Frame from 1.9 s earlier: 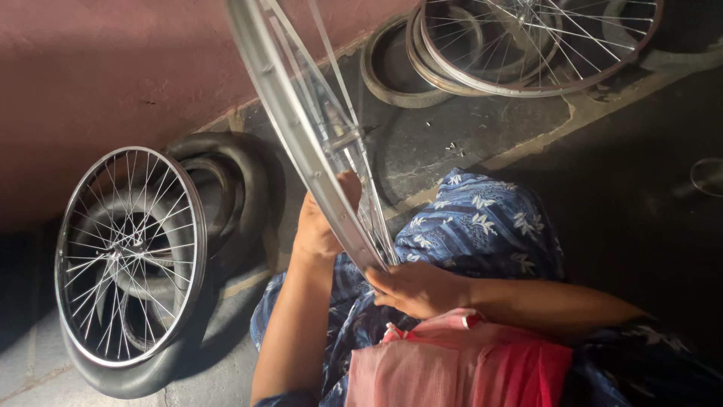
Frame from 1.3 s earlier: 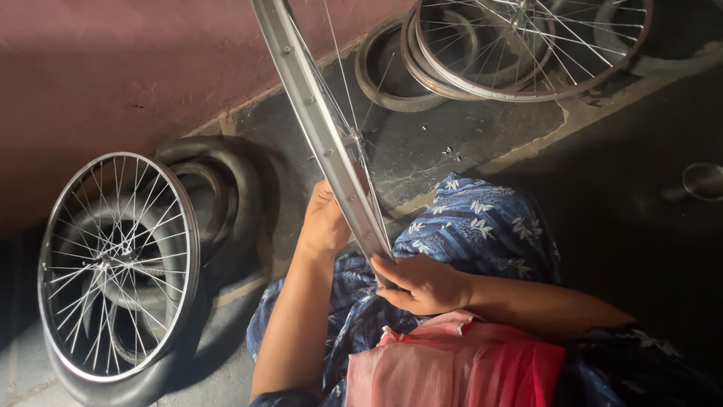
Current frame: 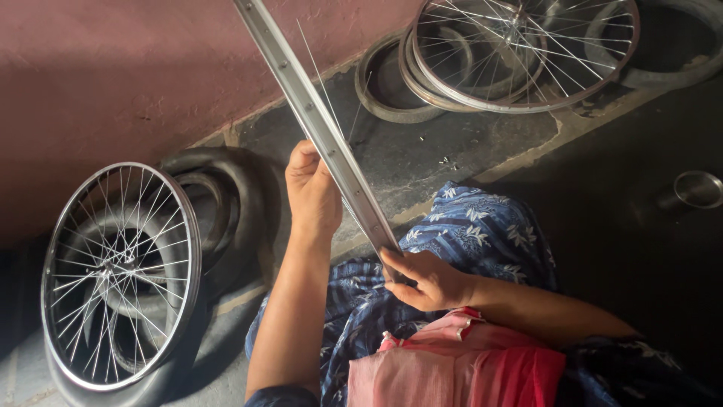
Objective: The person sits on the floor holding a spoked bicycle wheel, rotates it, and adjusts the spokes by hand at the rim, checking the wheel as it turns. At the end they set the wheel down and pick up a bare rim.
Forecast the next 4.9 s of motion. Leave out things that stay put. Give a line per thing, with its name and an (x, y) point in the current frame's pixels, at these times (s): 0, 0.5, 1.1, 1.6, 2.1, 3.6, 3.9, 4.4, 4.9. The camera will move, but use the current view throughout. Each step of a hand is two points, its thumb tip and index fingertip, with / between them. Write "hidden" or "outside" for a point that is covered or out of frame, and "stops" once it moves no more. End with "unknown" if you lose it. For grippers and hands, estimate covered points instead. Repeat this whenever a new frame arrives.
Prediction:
silver spoked bicycle wheel, partly laced: (325, 136) (310, 138) (280, 159) (288, 157) (295, 159) (297, 159) (293, 155) (288, 164) (269, 177)
left hand: (331, 151)/(330, 147) (278, 154)/(288, 124) (171, 223)/(163, 174) (191, 221)/(184, 178) (206, 233)/(198, 195) (268, 254)/(249, 200) (269, 265)/(247, 219) (283, 272)/(213, 249) (247, 297)/(234, 262)
right hand: (391, 289)/(383, 248) (372, 295)/(359, 250) (355, 205)/(343, 201) (352, 126)/(354, 127) (350, 130)/(346, 130) (293, 168)/(313, 170) (290, 174)/(282, 173) (285, 189)/(281, 184) (326, 194)/(318, 185)

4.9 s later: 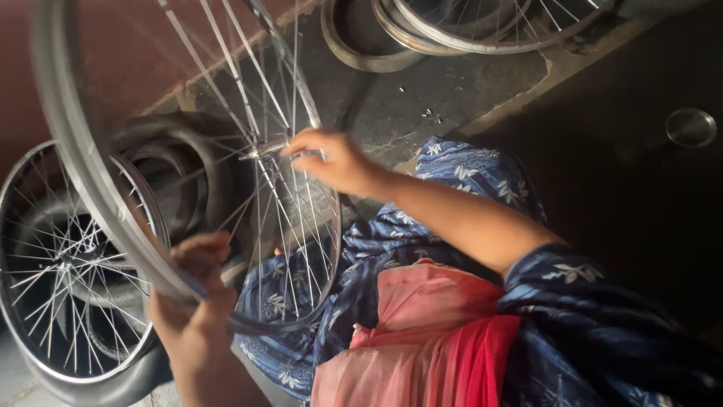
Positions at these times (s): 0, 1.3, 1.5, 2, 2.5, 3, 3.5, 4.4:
silver spoked bicycle wheel, partly laced: (232, 149) (216, 145) (224, 142) (249, 124) (248, 137) (254, 135) (268, 126) (245, 124)
left hand: (225, 286)/(205, 250) (211, 317)/(185, 272) (230, 285)/(211, 268) (334, 195)/(322, 166) (305, 181)/(312, 176) (306, 177)/(316, 177) (323, 172)/(329, 164) (323, 166)/(328, 155)
right hand: (301, 162)/(291, 153) (438, 110)/(443, 103) (403, 110)/(406, 108) (373, 281)/(369, 278) (381, 271)/(378, 267) (390, 266)/(387, 262) (382, 171)/(385, 163) (333, 183)/(319, 168)

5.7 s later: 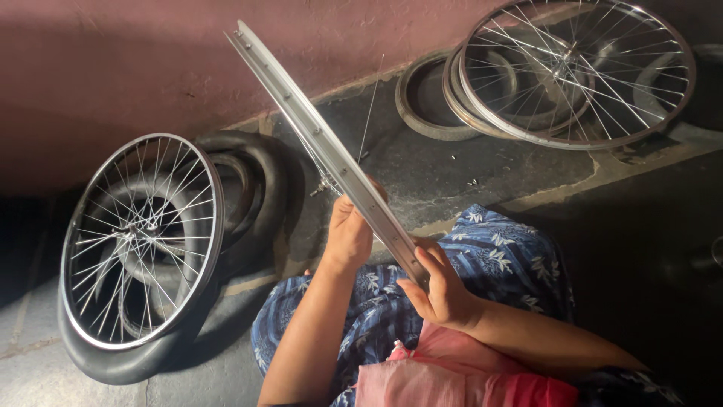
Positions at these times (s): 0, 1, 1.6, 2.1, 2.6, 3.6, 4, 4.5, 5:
silver spoked bicycle wheel, partly laced: (328, 158) (329, 160) (328, 157) (328, 159) (325, 162) (319, 159) (321, 158) (313, 160) (325, 159)
left hand: (364, 202)/(380, 202) (367, 201)/(384, 185) (346, 171)/(348, 171) (339, 178)/(342, 167) (312, 258)/(289, 241) outside (433, 239)/(455, 221) (378, 214)/(449, 205) (427, 304)/(437, 291)
right hand: (402, 283)/(418, 250) (402, 283)/(415, 254) (400, 283)/(412, 256) (401, 283)/(410, 258) (397, 284)/(407, 258) (392, 288)/(396, 262) (456, 263)/(460, 231) (409, 275)/(410, 256) (443, 362)/(444, 329)

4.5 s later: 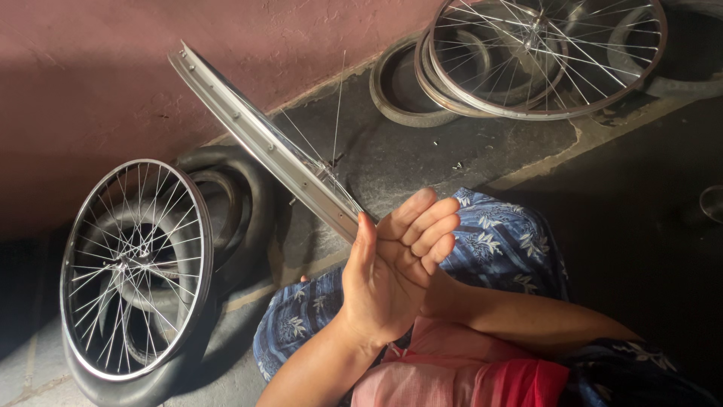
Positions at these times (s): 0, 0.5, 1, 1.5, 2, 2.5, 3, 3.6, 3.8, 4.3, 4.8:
silver spoked bicycle wheel, partly laced: (296, 164) (297, 166) (288, 174) (288, 169) (283, 169) (289, 163) (283, 164) (295, 164) (296, 164) (289, 170) (280, 185)
left hand: (358, 215)/(428, 195) (418, 296)/(427, 283) (327, 232)/(234, 190) (261, 240)/(194, 171) (219, 246)/(187, 178) (210, 235)/(191, 165) (239, 251)/(213, 184) (262, 268)/(234, 204) (264, 272)/(235, 213) (293, 273)/(240, 247) (267, 296)/(234, 241)
right hand: (407, 266)/(406, 247) (439, 353)/(435, 321) (360, 320)/(345, 275) outside (400, 406)/(369, 392) (375, 127)/(370, 116) (275, 176)/(243, 156) (295, 160)/(310, 162) (286, 173)/(281, 168) (279, 178)/(273, 173) (331, 206)/(323, 193)

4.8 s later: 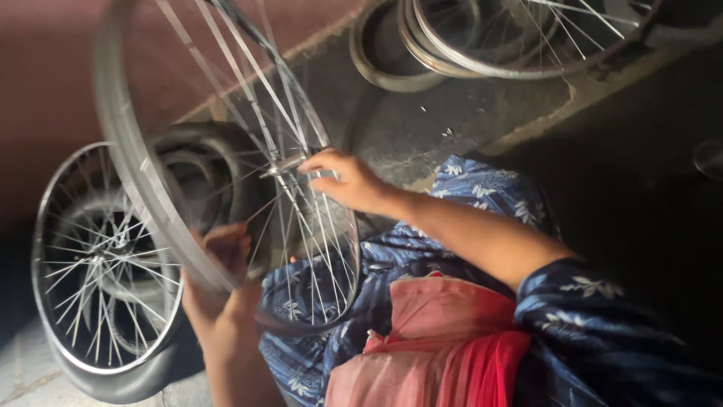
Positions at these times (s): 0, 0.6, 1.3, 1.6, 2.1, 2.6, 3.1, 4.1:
silver spoked bicycle wheel, partly laced: (260, 164) (242, 160) (243, 161) (249, 159) (287, 142) (284, 136) (292, 139) (276, 132)
left hand: (254, 283)/(214, 228) (220, 306)/(190, 255) (199, 309)/(162, 250) (216, 313)/(196, 254) (337, 213)/(308, 178) (328, 194)/(338, 185) (341, 203)/(349, 199) (334, 182)/(340, 169)
right hand: (316, 183)/(308, 169) (448, 128)/(444, 123) (428, 125)/(432, 126) (431, 127)/(430, 126) (386, 279)/(385, 273) (381, 289)/(377, 284) (394, 297)/(391, 292) (344, 206)/(331, 189)

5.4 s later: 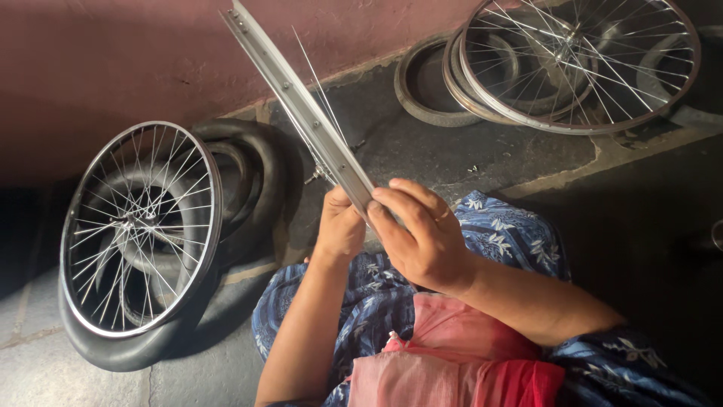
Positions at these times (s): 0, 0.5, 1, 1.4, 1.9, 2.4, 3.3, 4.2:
silver spoked bicycle wheel, partly laced: (319, 141) (321, 143) (320, 144) (319, 144) (317, 144) (299, 157) (297, 146) (304, 143)
left hand: (366, 200)/(374, 192) (364, 206)/(375, 198) (361, 202)/(375, 205) (361, 202)/(373, 203) (358, 205)/(373, 192) (272, 230)/(250, 194) (250, 228)/(236, 188) (265, 241)/(251, 204)
right hand: (375, 217)/(372, 202) (406, 262)/(405, 243) (407, 265)/(411, 249) (410, 263)/(407, 251) (405, 262)/(397, 252) (357, 266)/(340, 262) (315, 145)/(288, 128) (295, 145)/(299, 145)

